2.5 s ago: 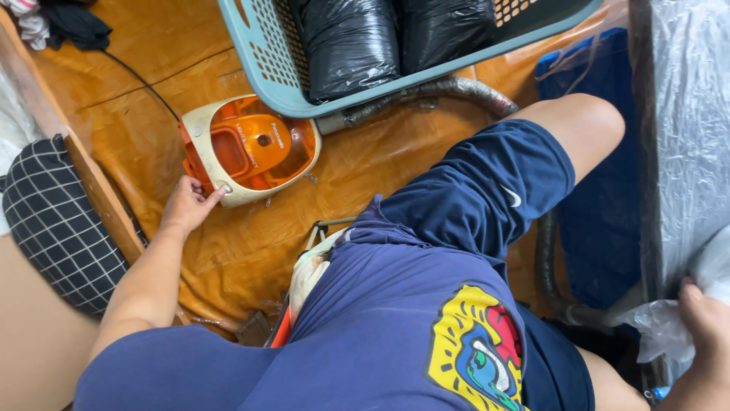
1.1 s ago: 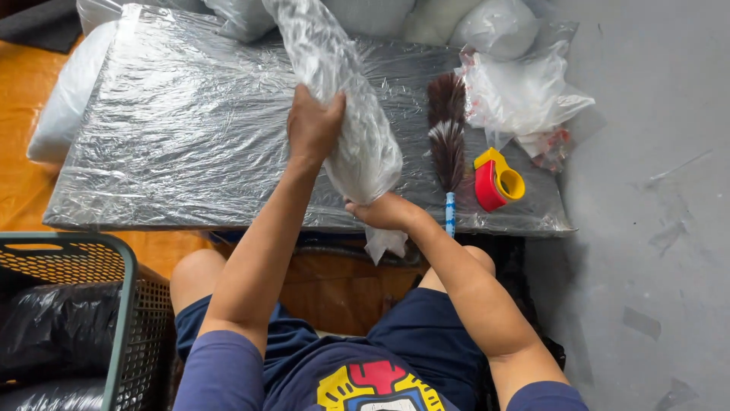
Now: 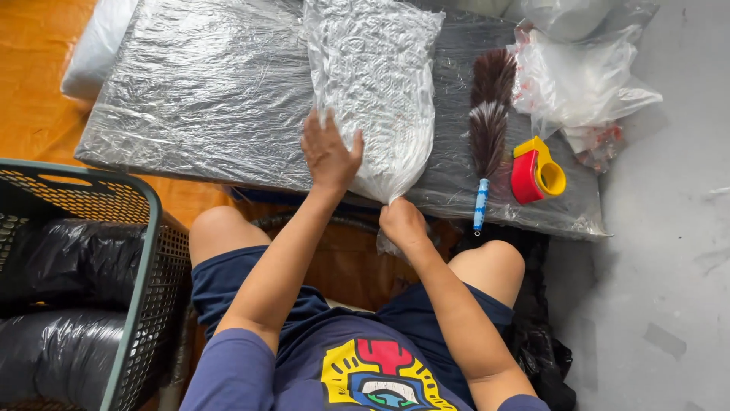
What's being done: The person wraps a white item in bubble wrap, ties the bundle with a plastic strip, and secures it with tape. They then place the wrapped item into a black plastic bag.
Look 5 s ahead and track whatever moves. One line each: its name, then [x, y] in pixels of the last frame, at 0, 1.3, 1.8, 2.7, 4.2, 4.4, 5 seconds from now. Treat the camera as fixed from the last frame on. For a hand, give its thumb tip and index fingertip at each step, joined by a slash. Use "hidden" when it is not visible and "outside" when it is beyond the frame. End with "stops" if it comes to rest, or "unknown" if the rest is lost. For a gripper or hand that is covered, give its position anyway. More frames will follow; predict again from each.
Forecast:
white item in clear plastic bag: [374, 91] [385, 108] [383, 121] [402, 122] [405, 156] [408, 159] [405, 169]
left hand: [361, 132]/[330, 109] [401, 191]/[415, 142] [375, 196]/[364, 194] [381, 212]/[376, 211] [375, 214]/[379, 215] stops
right hand: [387, 206]/[393, 217] [360, 201]/[361, 212] [366, 214]/[375, 217] [377, 224]/[382, 220] outside outside outside

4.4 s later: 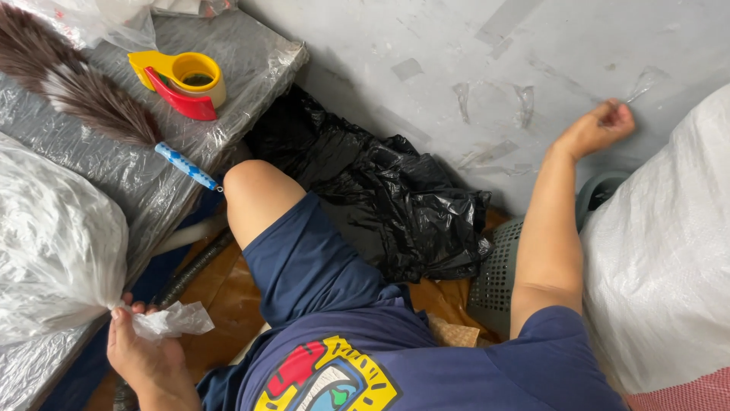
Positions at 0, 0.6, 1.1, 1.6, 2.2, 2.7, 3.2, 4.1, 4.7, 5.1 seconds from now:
white item in clear plastic bag: [51, 240] [70, 246] [72, 247] [66, 240] [53, 239] [49, 243] [26, 230] outside outside [8, 266]
long clear tape strip: [505, 19] [505, 19] [505, 19] [505, 19] [505, 19] [505, 19] [504, 2] [231, 237] [112, 339] [115, 340]
short crinkled clear tape strip: [524, 105] [524, 105] [525, 102] [498, 103] hidden hidden hidden hidden hidden hidden
left hand: [119, 307]/[125, 299] [118, 307]/[125, 299] [118, 309]/[126, 300] [120, 306]/[128, 298] [116, 307]/[127, 301] [116, 309]/[124, 301] [117, 311]/[124, 302] [119, 309]/[134, 300] [109, 324]/[137, 302] [116, 312]/[148, 300]
right hand: [616, 105]/[624, 106] [514, 159]/[516, 160] [523, 117]/[525, 120] [498, 119]/[495, 120] [538, 91]/[529, 116] [549, 62]/[550, 66] outside [454, 53]/[444, 55] [115, 311]/[102, 292] [117, 314]/[108, 297]

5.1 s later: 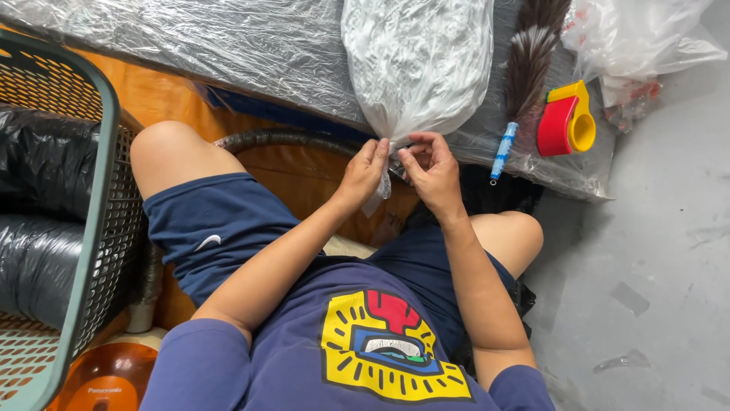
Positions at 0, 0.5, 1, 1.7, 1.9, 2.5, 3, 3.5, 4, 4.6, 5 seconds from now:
white item in clear plastic bag: [416, 57] [415, 64] [416, 70] [418, 77] [418, 76] [415, 84] [415, 83] [418, 67] [418, 60] [418, 50] [415, 54]
long clear tape strip: [396, 163] [394, 165] [390, 167] [384, 170] [382, 164] [389, 179] [387, 179] [360, 166] [333, 154] [297, 140] [285, 141]
left hand: [387, 141]/[390, 157] [378, 145]/[380, 159] [379, 152]/[371, 147] [377, 147]/[371, 156] [373, 143]/[367, 156] [371, 144]/[368, 154] [370, 143]/[369, 156] [370, 151]/[374, 163] [370, 155]/[376, 166] [370, 160]/[377, 162] [362, 163]/[371, 160]
right hand: [402, 151]/[410, 138] [403, 167]/[403, 168] [398, 168]/[402, 165] [390, 166]/[391, 162] [394, 166]/[392, 158] [424, 159]/[411, 163] [396, 181]/[395, 175] [354, 163]/[354, 144] [322, 147]/[313, 136] [371, 162]/[396, 143] [318, 141]/[322, 136]

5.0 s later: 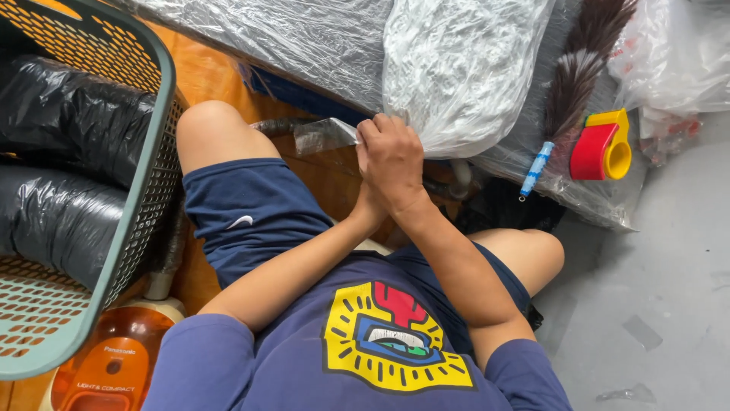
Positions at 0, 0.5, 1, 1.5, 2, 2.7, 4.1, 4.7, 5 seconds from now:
white item in clear plastic bag: [462, 66] [460, 78] [458, 91] [456, 96] [455, 95] [463, 83] [461, 108] [460, 117] [461, 115]
long clear tape strip: [325, 136] [419, 186] [442, 185] [440, 188] [407, 181] [356, 169] [431, 196] [445, 203] [449, 205]
left hand: [394, 166]/[403, 164] [403, 173]/[410, 168] [408, 179]/[414, 176] [417, 177]/[414, 177] [405, 172]/[401, 178] [412, 177]/[414, 171] [423, 189]/[424, 182] [431, 187]/[426, 186] [433, 188]/[428, 184]
right hand: [359, 139]/[363, 135] [430, 192]/[431, 184] [439, 181]/[430, 177] [440, 188]/[432, 186] [414, 175]/[408, 176] [385, 199]/[387, 199] [442, 205]/[439, 208] [458, 219]/[478, 202] [475, 213]/[466, 212]

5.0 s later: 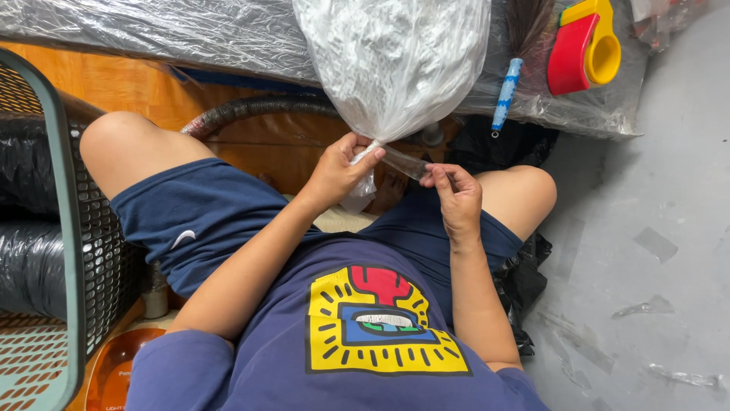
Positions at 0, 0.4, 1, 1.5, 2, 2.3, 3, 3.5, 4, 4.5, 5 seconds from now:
long clear tape strip: [405, 163] [408, 164] [411, 169] [412, 164] [414, 164] [413, 166] [415, 161] [416, 159] [415, 164] [393, 161] [391, 157]
right hand: [437, 166]/[428, 166] [444, 167]/[429, 168] [432, 187]/[433, 167] [444, 182]/[445, 179] [448, 184]/[451, 184] [447, 181]/[451, 185] [459, 162]/[453, 176] [460, 155]/[453, 164] [426, 183]/[433, 175] [407, 167]/[402, 167] [406, 166]/[401, 172]

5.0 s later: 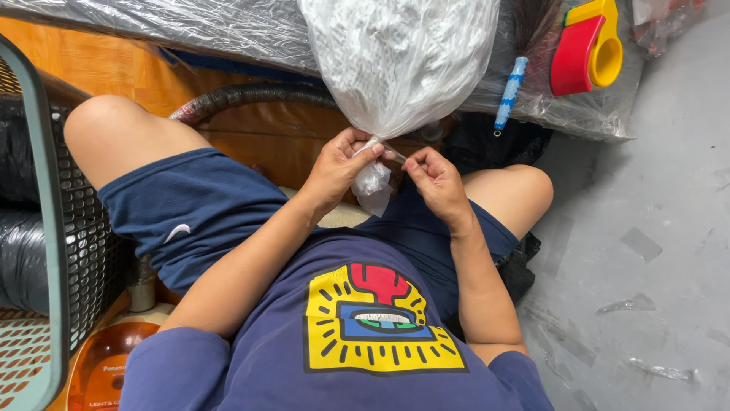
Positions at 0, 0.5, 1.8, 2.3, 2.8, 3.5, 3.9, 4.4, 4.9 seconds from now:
white item in clear plastic bag: [398, 55] [400, 48] outside outside [399, 10] outside outside outside outside
long clear tape strip: [395, 153] [396, 152] [330, 133] [318, 141] hidden hidden hidden hidden hidden
left hand: [382, 146]/[380, 139] [378, 143]/[380, 142] [363, 135]/[361, 142] [364, 133]/[362, 135] [363, 146]/[369, 139] [353, 146]/[356, 133] [377, 115]/[369, 105] [396, 83]/[397, 68] [378, 53]/[419, 24]
right hand: [408, 162]/[403, 168] [416, 146]/[411, 180] [277, 97]/[265, 113] [345, 119]/[349, 117] [365, 155]/[364, 133] [401, 142]/[399, 140] [400, 135]/[400, 132] [396, 108]/[406, 115] [400, 95]/[411, 106]

